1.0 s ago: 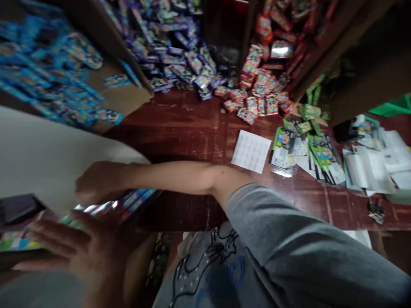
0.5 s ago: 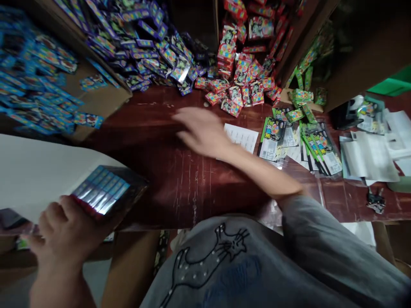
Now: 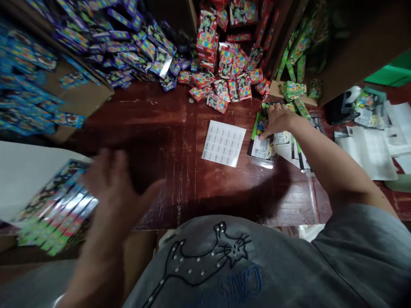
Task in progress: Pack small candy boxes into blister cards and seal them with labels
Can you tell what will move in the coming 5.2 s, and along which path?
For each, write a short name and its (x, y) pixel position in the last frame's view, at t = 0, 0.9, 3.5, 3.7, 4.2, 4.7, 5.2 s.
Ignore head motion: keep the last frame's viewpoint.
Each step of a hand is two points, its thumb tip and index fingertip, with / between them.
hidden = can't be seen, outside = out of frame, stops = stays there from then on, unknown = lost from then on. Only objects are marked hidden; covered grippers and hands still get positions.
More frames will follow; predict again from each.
green and black card pouch: (262, 137) (180, 171) (172, 167) stops
small blue candy box: hidden hidden hidden hidden (122, 118) (232, 191) (244, 180)
small purple candy box: hidden hidden hidden hidden (173, 115) (248, 176) (254, 181)
left hand: (167, 186)/(122, 153) (176, 169)/(178, 165) (139, 157)/(101, 148) (130, 144)/(96, 125) (126, 132)/(125, 122) (225, 205)/(240, 174) (234, 196)/(240, 183)
right hand: (256, 139)/(267, 111) (180, 166)/(188, 171) unknown

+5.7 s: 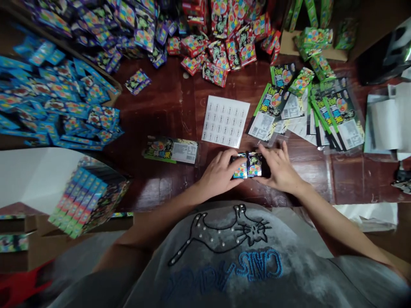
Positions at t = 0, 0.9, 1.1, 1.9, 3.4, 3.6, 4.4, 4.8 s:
green and black card pouch: (170, 150) (170, 150) (170, 150) (170, 150) (178, 151) (176, 159) (203, 178) (206, 178)
small blue candy box: (240, 167) (235, 167) (235, 167) (235, 167) (235, 167) (235, 167) (229, 179) (231, 178)
small purple candy box: (254, 165) (249, 166) (249, 166) (249, 166) (249, 166) (248, 168) (239, 178) (244, 176)
small red candy box: hidden hidden (214, 52) (198, 65) hidden hidden (262, 170) hidden
small green candy box: (301, 81) (304, 83) (299, 87) (299, 164) (285, 175) stops
left hand: (240, 177)/(244, 159) (226, 85)/(213, 48) (215, 64)/(215, 52) (216, 72)/(201, 51) (186, 174)/(194, 151) (195, 180)/(202, 160) (217, 192)/(215, 163) (218, 191)/(218, 162)
right hand: (255, 178)/(264, 142) (292, 99)/(298, 73) (293, 103)/(304, 68) (288, 174)/(300, 143) (252, 188)/(245, 146) (242, 191)/(235, 154) (230, 194)/(225, 164) (249, 193)/(242, 168)

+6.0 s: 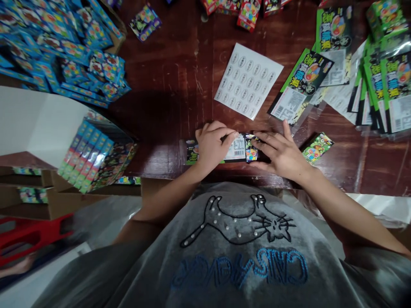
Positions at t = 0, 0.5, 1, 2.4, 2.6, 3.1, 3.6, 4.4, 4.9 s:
green and black card pouch: (220, 150) (223, 147) (227, 148) (236, 148) (236, 146) (253, 144) (236, 147) (240, 145) (243, 145)
small red candy box: hidden hidden (277, 159) (271, 152) hidden hidden hidden hidden hidden
small green candy box: (317, 148) (317, 148) (317, 148) (284, 158) (275, 150) hidden hidden hidden hidden
left hand: (235, 131)/(236, 134) (226, 162)/(230, 136) (231, 164)/(237, 135) (240, 165)/(246, 136) (240, 164)/(244, 134) (255, 140)/(240, 105) (220, 123)/(221, 124) (228, 118)/(231, 113) (236, 113)/(236, 117)
right hand: (250, 164)/(248, 142) (250, 166)/(248, 141) (279, 168)/(264, 146) (280, 170)/(273, 143) (269, 164)/(262, 135) (265, 133)/(272, 110) (247, 126)/(249, 122) (249, 122)/(244, 111) (248, 113)/(252, 116)

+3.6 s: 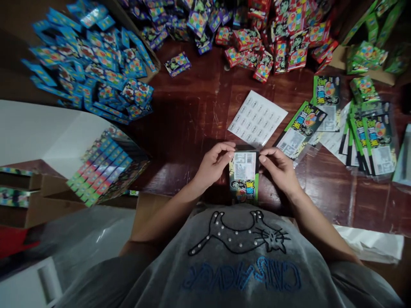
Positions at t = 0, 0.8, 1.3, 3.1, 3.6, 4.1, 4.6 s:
green and black card pouch: (244, 174) (248, 173) (251, 174) (247, 166) (247, 166) (252, 176) (251, 180)
left hand: (235, 154)/(234, 154) (242, 151)/(244, 145) (249, 148)/(248, 150) (258, 86)/(250, 96) (236, 128)/(228, 105) (245, 156)/(250, 153) (251, 159)/(253, 157)
right hand: (257, 160)/(259, 155) (259, 156)/(255, 146) (260, 150)/(262, 151) (281, 88)/(277, 93) (278, 132)/(273, 112) (259, 154)/(252, 125) (255, 160)/(252, 131)

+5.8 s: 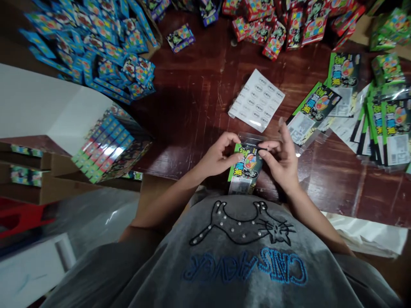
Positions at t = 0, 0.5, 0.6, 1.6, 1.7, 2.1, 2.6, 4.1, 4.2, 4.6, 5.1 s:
green and black card pouch: (245, 167) (243, 168) (242, 169) (244, 169) (245, 170) (240, 170) (169, 125) (164, 126) (164, 126) (174, 125) (173, 122)
green and black card pouch: (313, 114) (313, 114) (313, 114) (313, 114) (313, 114) (313, 114) (313, 114) (233, 152) (229, 154) (230, 157) (227, 154)
white label sheet: (257, 101) (257, 101) (257, 101) (257, 101) (257, 101) (257, 101) (253, 104) (249, 104) stops
small purple candy box: (180, 38) (180, 38) (180, 38) (180, 38) (180, 38) (180, 38) (180, 38) (180, 38) (180, 38) (180, 38) (172, 39)
left hand: (243, 158)/(239, 146) (241, 147)/(240, 148) (241, 146)/(240, 146) (244, 153)/(241, 150) (246, 154)/(244, 152) (243, 156)/(243, 150) (176, 107)/(172, 101) (235, 157)/(232, 153) (228, 152)/(226, 150) (172, 101)/(160, 84) (157, 81)/(130, 53)
right hand: (259, 154)/(282, 121) (259, 152)/(283, 116) (257, 151)/(282, 114) (265, 156)/(264, 130) (260, 154)/(261, 145) (252, 152)/(253, 141) (257, 117)/(270, 86) unknown

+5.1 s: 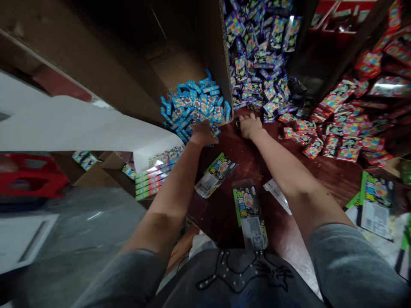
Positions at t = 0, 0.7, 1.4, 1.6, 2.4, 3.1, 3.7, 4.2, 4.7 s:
green and black card pouch: (250, 216) (249, 203) (268, 213) (268, 213) (268, 213) (268, 213) (256, 244) (260, 249) (262, 249)
small blue candy box: hidden (291, 240) (296, 243) (294, 241) (295, 240) (296, 241) (297, 236) (284, 256) (286, 260)
small purple candy box: (240, 122) (316, 248) (322, 258) (323, 256) (323, 256) (323, 256) (308, 255) (296, 270) (303, 267)
small green candy box: outside outside outside outside (387, 292) (383, 306) stops
left hand: (218, 141)/(211, 122) (281, 252)/(299, 228) (286, 248)/(319, 236) (280, 257)/(319, 233) (364, 189)/(391, 162) (270, 249)/(309, 247) (251, 256)/(262, 225) (253, 253)/(270, 229) (253, 255)/(273, 232)
right hand: (238, 130)/(237, 117) (304, 257)/(328, 231) (311, 274)/(332, 237) (360, 244)/(396, 213) (393, 307)/(391, 267) (340, 299)/(362, 257) (293, 256)/(305, 231) (283, 276)/(287, 241) (296, 296)/(311, 244)

